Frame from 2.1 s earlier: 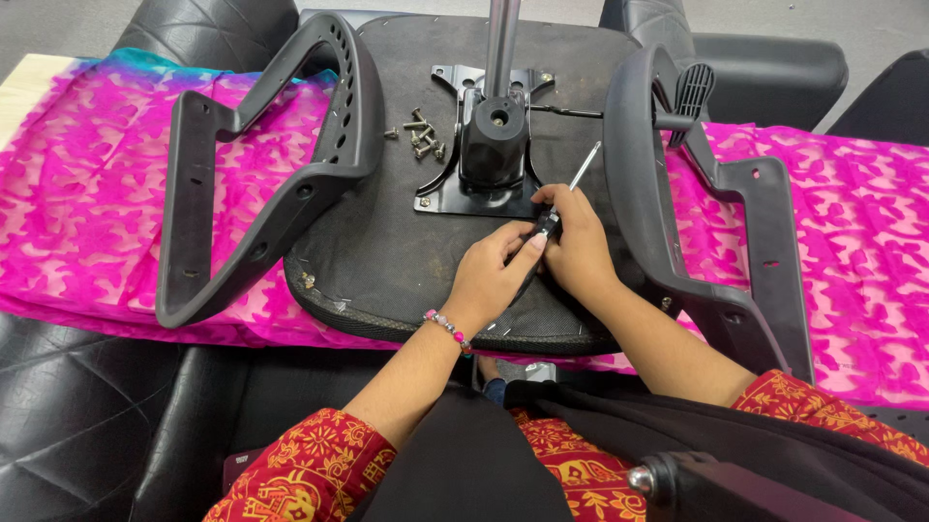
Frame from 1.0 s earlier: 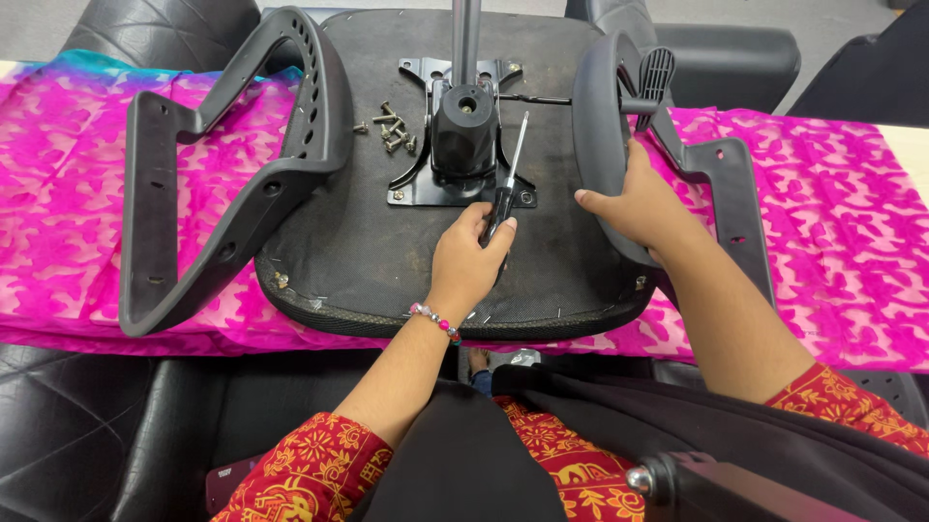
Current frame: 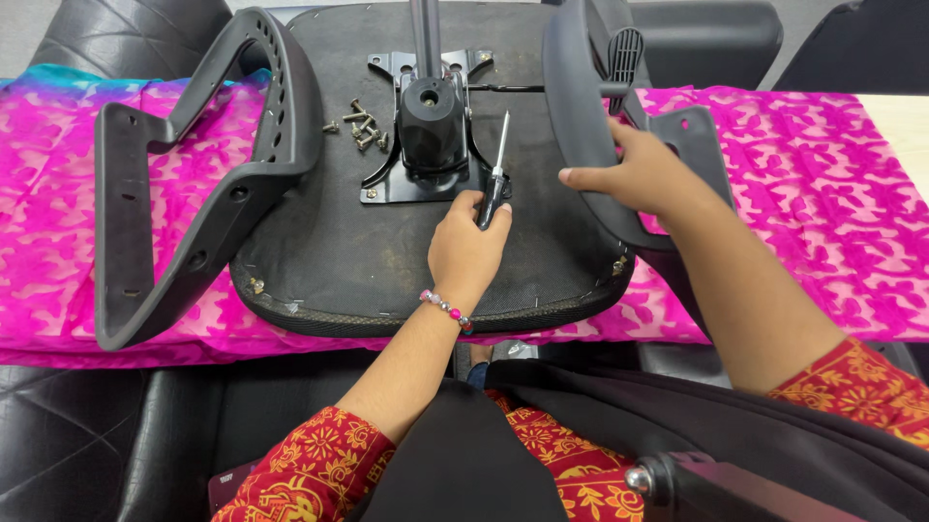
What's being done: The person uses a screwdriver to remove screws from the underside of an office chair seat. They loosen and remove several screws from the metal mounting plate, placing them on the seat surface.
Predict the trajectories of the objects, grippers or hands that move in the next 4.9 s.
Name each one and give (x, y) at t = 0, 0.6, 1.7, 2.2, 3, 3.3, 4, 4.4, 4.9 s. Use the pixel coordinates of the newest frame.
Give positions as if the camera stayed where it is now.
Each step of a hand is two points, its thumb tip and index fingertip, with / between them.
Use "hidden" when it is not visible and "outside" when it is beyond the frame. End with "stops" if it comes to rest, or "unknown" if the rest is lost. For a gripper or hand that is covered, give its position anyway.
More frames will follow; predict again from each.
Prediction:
black-handled screwdriver: (495, 177) (535, 158) (544, 169) (561, 182) (684, 167) (681, 184) (703, 193) (709, 197) (712, 195)
black plastic chair armrest: (581, 109) (682, 98) (656, 149) (646, 149) stops
left hand: (506, 207)/(488, 206) (546, 189)/(533, 187) (557, 201)/(541, 198) (564, 216)/(547, 193) (616, 214)/(616, 206) (615, 274)/(632, 254) (624, 263)/(618, 257) (621, 271)/(623, 264) (625, 276)/(625, 275)
right hand: (569, 180)/(583, 137) (663, 158)/(680, 118) (639, 202)/(686, 163) (663, 177)/(697, 129) (644, 178)/(637, 176) (644, 193)/(638, 193) (656, 207)/(694, 171) (689, 207)/(688, 185) (686, 207)/(685, 180)

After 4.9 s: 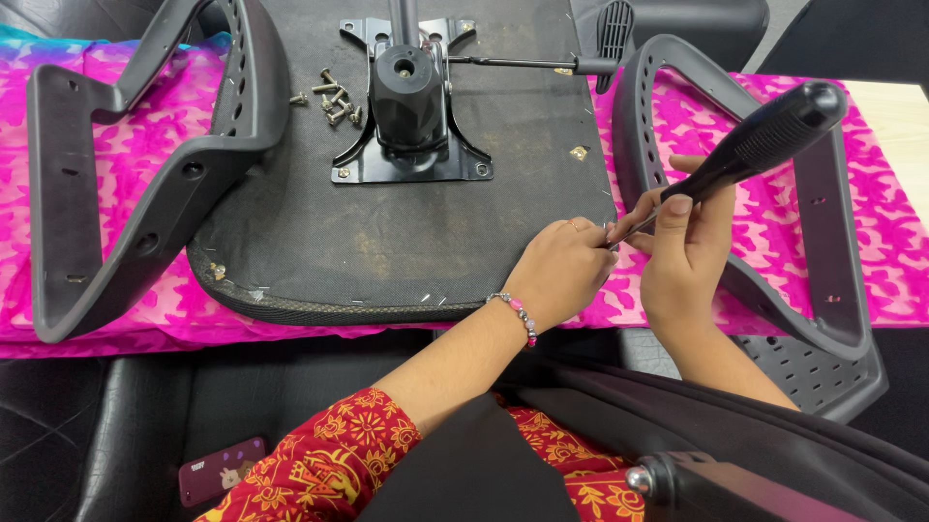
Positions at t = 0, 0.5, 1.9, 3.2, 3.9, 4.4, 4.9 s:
black-handled screwdriver: (705, 178) (717, 181) (675, 188) (675, 173) (661, 180) (672, 178) (659, 173)
left hand: (609, 264)/(610, 263) (606, 266)/(599, 259) (608, 256)/(602, 247) stops
right hand: (678, 191)/(676, 161) (692, 193)/(691, 169) (648, 206)/(655, 169) (668, 190)/(645, 182) (697, 201)/(632, 191) (699, 177)/(637, 195) (680, 183)/(634, 185)

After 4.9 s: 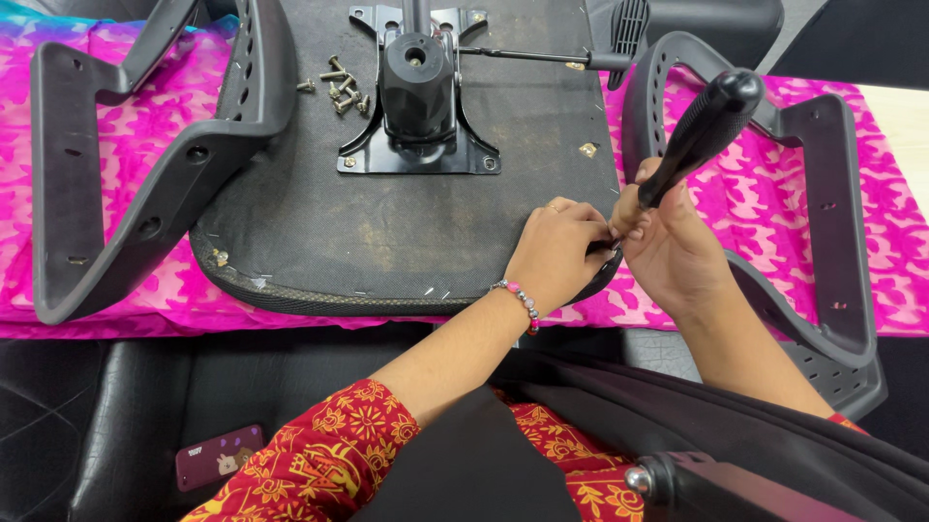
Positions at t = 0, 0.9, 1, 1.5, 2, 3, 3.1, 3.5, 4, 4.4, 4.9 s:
black-handled screwdriver: (669, 173) (687, 165) (699, 170) (684, 166) (690, 164) (705, 177) (697, 175) (669, 184) (696, 179) (684, 157) (673, 161)
right hand: (690, 183)/(644, 184) (704, 169)/(651, 181) (712, 170)/(662, 197) (729, 180)/(649, 183) (700, 176)/(633, 173) (726, 160)/(669, 210) (728, 149)/(664, 209) (691, 194)/(641, 188) (736, 167)/(665, 190) (742, 163)/(645, 186) (689, 187)/(650, 193)

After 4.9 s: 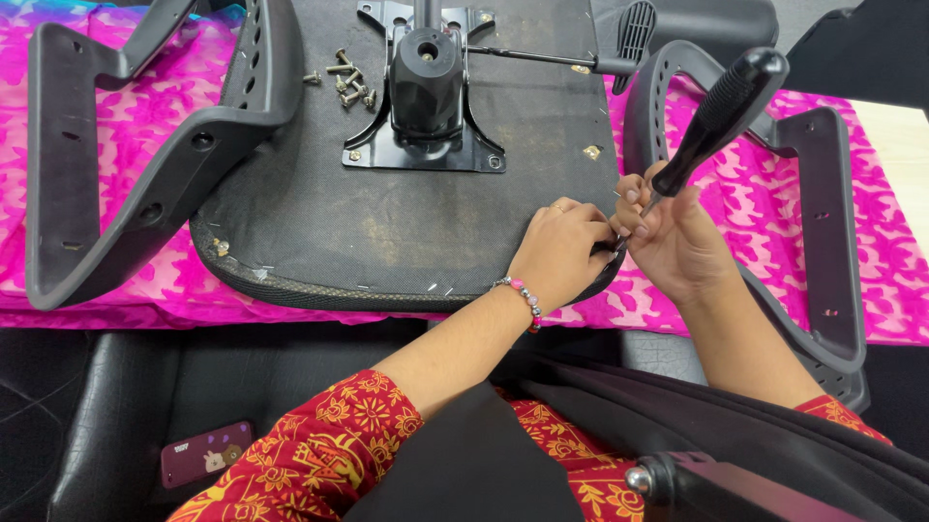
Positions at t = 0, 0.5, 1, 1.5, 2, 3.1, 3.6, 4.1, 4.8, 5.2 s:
black-handled screwdriver: (682, 165) (695, 181) (691, 170) (655, 156) (714, 175) (700, 174) (703, 176) (682, 164) (699, 173) (697, 167)
right hand: (699, 191)/(658, 196) (683, 166)/(657, 218) (679, 162)/(637, 212) (672, 176)/(632, 189) (647, 202)/(640, 210) (661, 190)/(670, 179) (667, 175)/(668, 179) (650, 185)/(686, 133) (662, 164)/(682, 157) (648, 182)/(688, 148)

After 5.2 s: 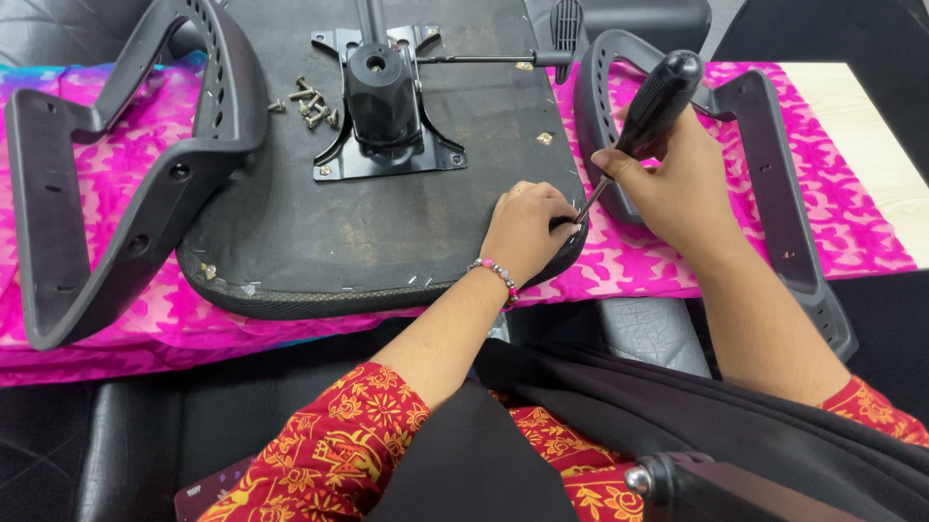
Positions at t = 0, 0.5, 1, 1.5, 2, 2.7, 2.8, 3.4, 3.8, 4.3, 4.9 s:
black-handled screwdriver: (636, 136) (607, 143) (626, 153) (640, 151) (655, 152) (639, 155) (643, 159) (632, 167) (641, 165) (641, 174) (631, 172)
right hand: (595, 156)/(626, 121) (576, 161)/(613, 113) (607, 147)/(616, 139) (641, 138)/(640, 124) (659, 133)/(711, 69) (678, 90)/(679, 84) (679, 93)/(684, 83) (648, 108)/(703, 98) (649, 109)/(668, 100) (665, 122)/(676, 105) (643, 71)/(642, 108)

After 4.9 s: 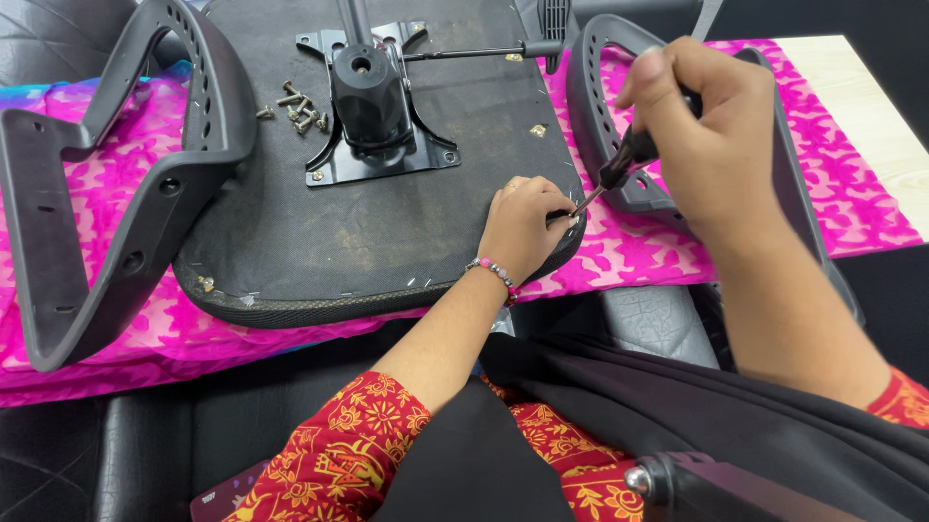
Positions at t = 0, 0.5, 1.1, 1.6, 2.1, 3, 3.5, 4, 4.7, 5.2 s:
black-handled screwdriver: (623, 164) (629, 165) (629, 152) (628, 183) (637, 152) (634, 161) (630, 155) (629, 163) (633, 159) (630, 166)
right hand: (630, 60)/(630, 97) (682, 63)/(690, 91) (719, 59)/(678, 96) (720, 88)/(700, 174) (738, 31)/(710, 78) (681, 55)/(667, 79) (659, 116)/(661, 90) (682, 31)/outside (663, 122)/(680, 73) (659, 66)/(641, 38)

